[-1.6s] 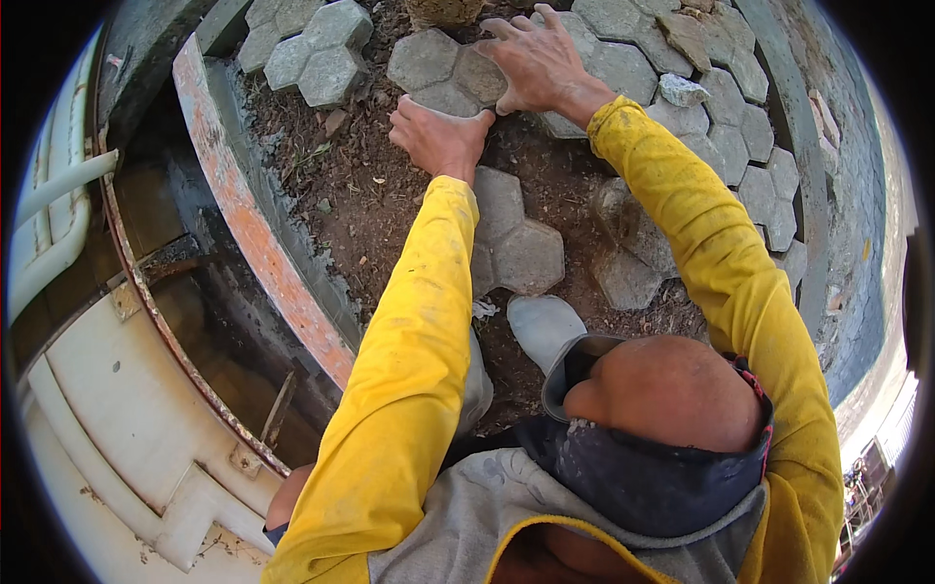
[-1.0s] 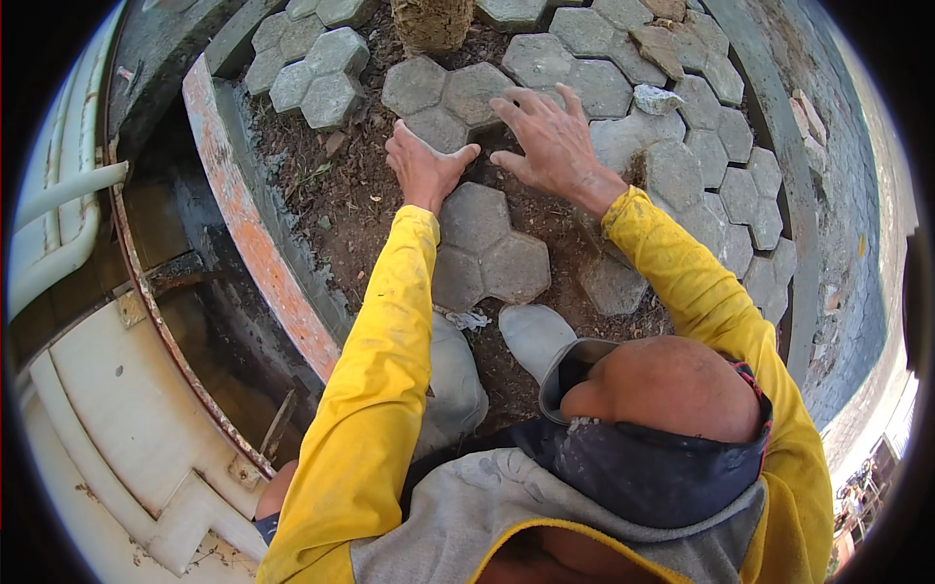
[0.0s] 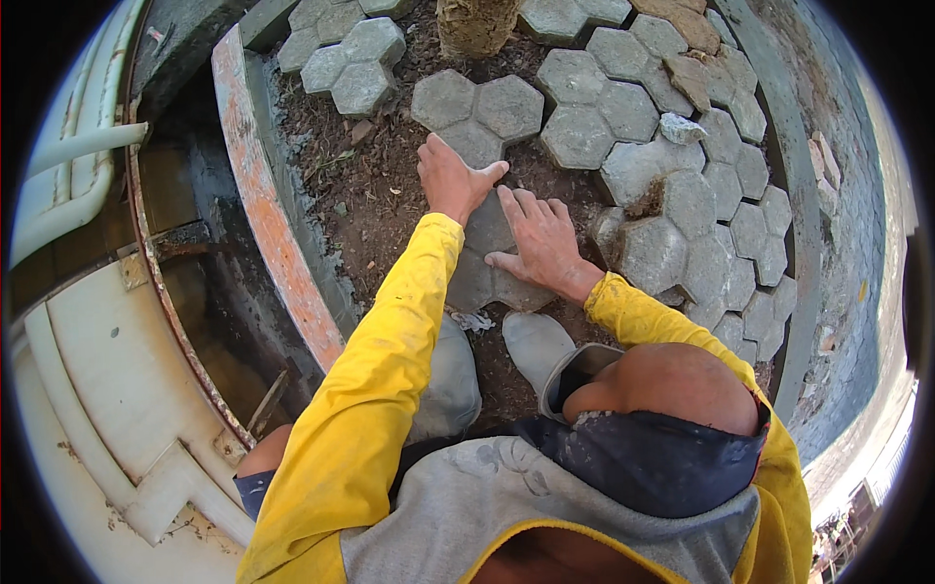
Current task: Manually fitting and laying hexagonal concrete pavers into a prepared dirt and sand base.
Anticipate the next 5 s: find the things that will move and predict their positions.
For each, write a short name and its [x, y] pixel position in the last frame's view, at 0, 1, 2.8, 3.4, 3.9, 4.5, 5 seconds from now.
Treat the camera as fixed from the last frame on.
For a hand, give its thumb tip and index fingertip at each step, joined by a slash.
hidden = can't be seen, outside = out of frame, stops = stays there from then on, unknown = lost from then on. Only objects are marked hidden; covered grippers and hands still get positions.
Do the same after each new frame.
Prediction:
gray three-hexagon concrete paver: [494, 260] [494, 260] [484, 252] [516, 242] [518, 244] [515, 230] [517, 217]
left hand: [501, 167]/[436, 137] outside/[842, 469] [477, 218]/[447, 204] [531, 224]/[512, 182] [483, 290]/[488, 206] [488, 270]/[480, 204] [503, 262]/[481, 202]
right hand: [496, 258]/[508, 187] [494, 258]/[503, 188] [665, 212]/[719, 181] [665, 208]/[710, 178] [531, 325]/[522, 265] [545, 290]/[518, 248] [560, 279]/[526, 240]

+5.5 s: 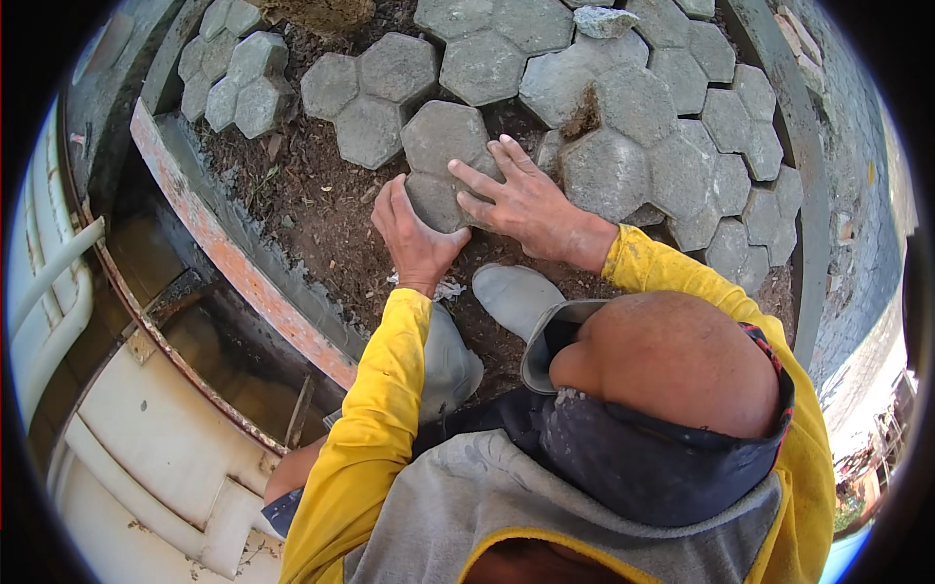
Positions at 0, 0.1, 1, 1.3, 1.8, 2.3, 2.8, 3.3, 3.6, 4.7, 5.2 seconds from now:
gray three-hexagon concrete paver: [361, 93] [361, 93] [361, 93] [361, 93] [361, 93] [361, 93] [361, 93] [361, 93] [361, 93] [363, 102] [361, 117]
gray three-hexagon concrete paver: [453, 174] [452, 174] [461, 169] [467, 171] [463, 181] [481, 178] [472, 178] [483, 179] stops
left hand: [458, 222]/[405, 173] [460, 222]/[406, 173] [454, 222]/[394, 169] [483, 200]/[412, 152] [500, 153]/[412, 149] [526, 165]/[453, 120] [523, 134]/[463, 87] [376, 173]/[362, 169] [400, 168]/[372, 166] [396, 112]/[360, 53] [385, 132]/[361, 67]
right hand: [520, 226]/[465, 197] [520, 225]/[467, 198] [411, 190]/[391, 135] [529, 82]/[551, 14] [572, 76]/[609, 33] unknown

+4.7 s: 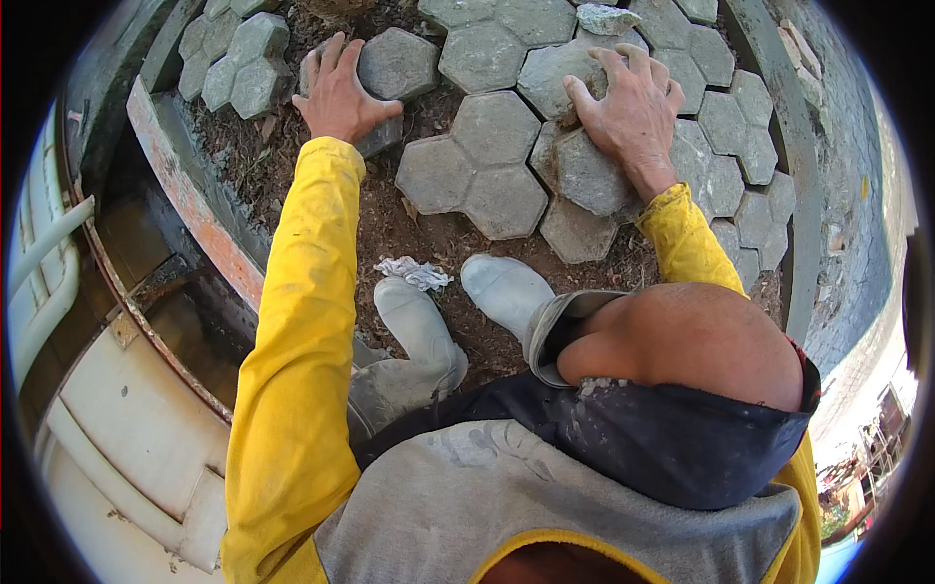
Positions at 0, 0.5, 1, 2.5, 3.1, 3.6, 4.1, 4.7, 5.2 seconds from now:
gray three-hexagon concrete paver: [362, 85] [359, 99] [373, 109] [384, 111] [387, 110] [374, 111] stops
gray three-hexagon paver with dirt-stained sides: [624, 156] [624, 156] [624, 156] [624, 156] [624, 156] [624, 156] [637, 145] [642, 154] [634, 184]
left hand: [394, 99]/[363, 38] [381, 118]/[363, 51] [387, 128]/[381, 58] [345, 97]/[292, 94] [416, 85]/[353, 57] [450, 117]/[395, 76] [472, 144]/[436, 104] [579, 187]/[560, 137] [552, 210]/[538, 159]
right hand: [577, 83]/[602, 49] [575, 82]/[599, 51] [579, 84]/[603, 52] [590, 86]/[611, 57] [587, 90]/[609, 62] [580, 87]/[603, 58] [655, 86]/[687, 68] [647, 131]/[670, 120] [637, 180]/[647, 137]

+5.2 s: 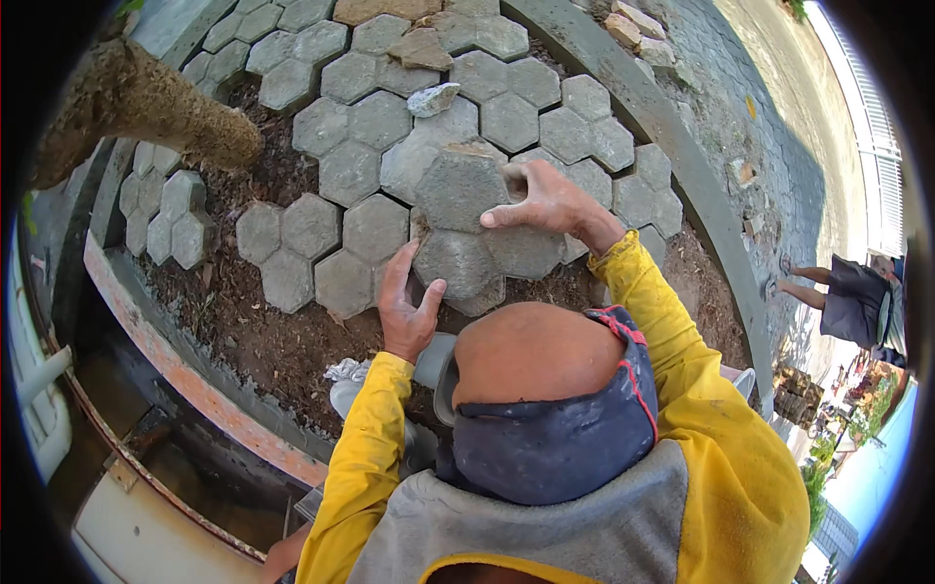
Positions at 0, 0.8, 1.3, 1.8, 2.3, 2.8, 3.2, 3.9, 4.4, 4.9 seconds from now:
gray three-hexagon paver with dirt-stained sides: [481, 229] [323, 287] [279, 388] [324, 373] [324, 370] [333, 359] stops
left hand: [441, 280]/[414, 243] [283, 339]/[302, 283] [230, 394]/[244, 370] [274, 353]/[288, 344] [282, 333]/[294, 325] [313, 318]/[302, 313] [321, 318]/[295, 320] [328, 341]/[279, 324] [311, 328]/[280, 325] [307, 338]/[298, 348]
right hand: [488, 224]/[495, 184] [343, 283]/[338, 221] [318, 404]/[308, 365] [363, 394]/[378, 394] [364, 413]/[375, 402] [354, 410]/[369, 395] [391, 382]/[370, 354] [388, 359]/[348, 349] [461, 210]/[477, 152] [406, 226]/[406, 169]

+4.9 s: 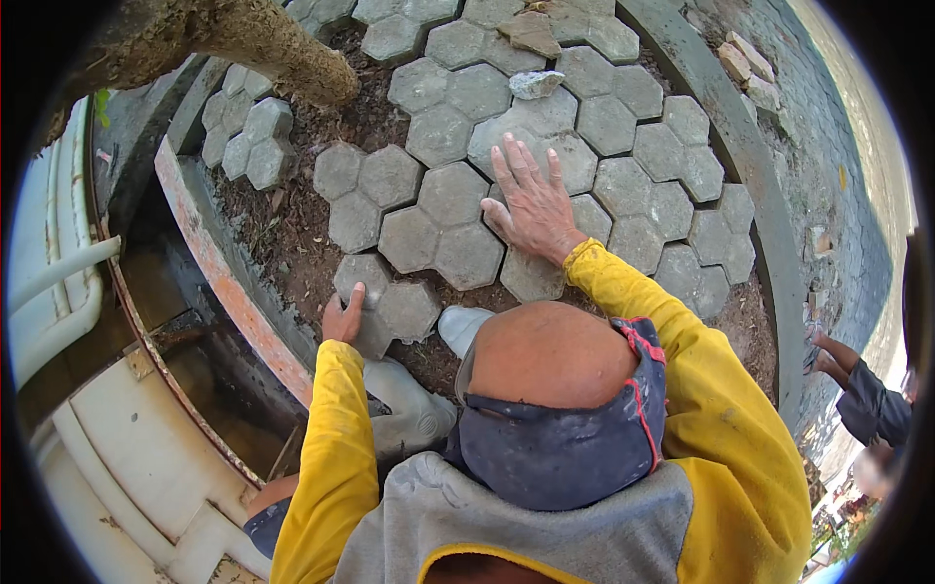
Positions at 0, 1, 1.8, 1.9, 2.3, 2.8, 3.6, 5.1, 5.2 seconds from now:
gray three-hexagon paver with dirt-stained sides: [377, 308] [372, 307] [372, 307] [372, 307] [372, 307] [372, 307] [372, 307] [376, 328] [382, 326]
left hand: [359, 282]/[347, 289] [428, 255]/[419, 261] [387, 257]/[390, 252] [332, 233]/[326, 229] [332, 160]/[315, 160] [344, 171]/[315, 169] [360, 226]/[320, 217] [359, 344]/[339, 310] [363, 345]/[343, 303]
right hand: [481, 197]/[493, 142] [508, 300]/[523, 237] [510, 306]/[526, 234] [510, 300]/[527, 229] [509, 260]/[516, 208] [504, 263]/[508, 218] [500, 233]/[504, 179] [489, 232]/[491, 183] [496, 229]/[498, 184]

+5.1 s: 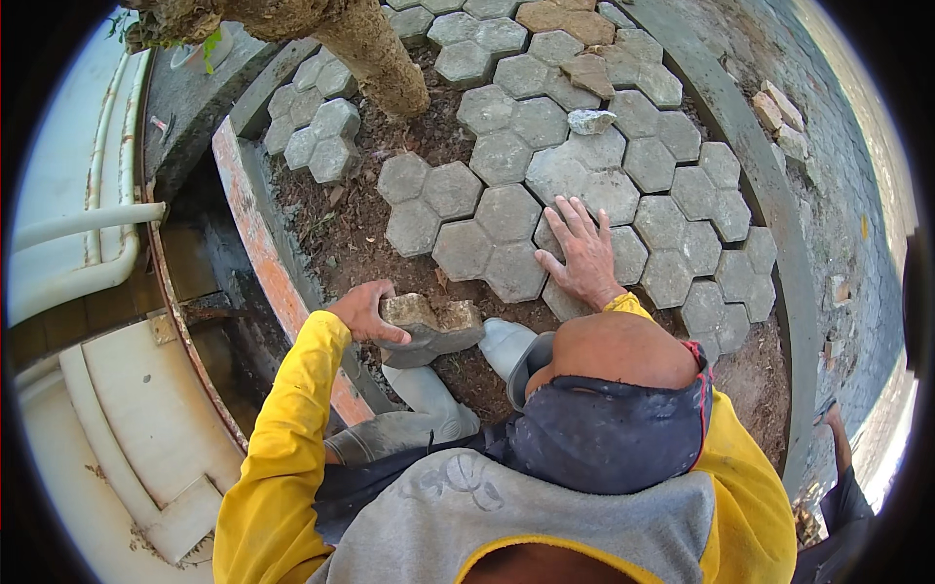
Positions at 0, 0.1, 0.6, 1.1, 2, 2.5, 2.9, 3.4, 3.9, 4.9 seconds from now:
gray three-hexagon paver with dirt-stained sides: [428, 326] [435, 324] [439, 323] [440, 327] [441, 336] [577, 201] [571, 180] [586, 182] [596, 163] [598, 182]
left hand: [407, 339]/[390, 305] [411, 340]/[396, 299] [397, 341]/[395, 298] [394, 352]/[395, 309] [395, 374]/[389, 323] [505, 258]/[476, 198] [515, 164]/[501, 168] [543, 162]/[528, 117] [565, 181]/[560, 129] [564, 177]/[556, 129]
right hand: [545, 254]/[553, 210] [551, 252]/[559, 211] [386, 322]/[397, 296] outside [671, 197]/[615, 187] [691, 269]/[722, 252] [685, 268]/[716, 251] unknown

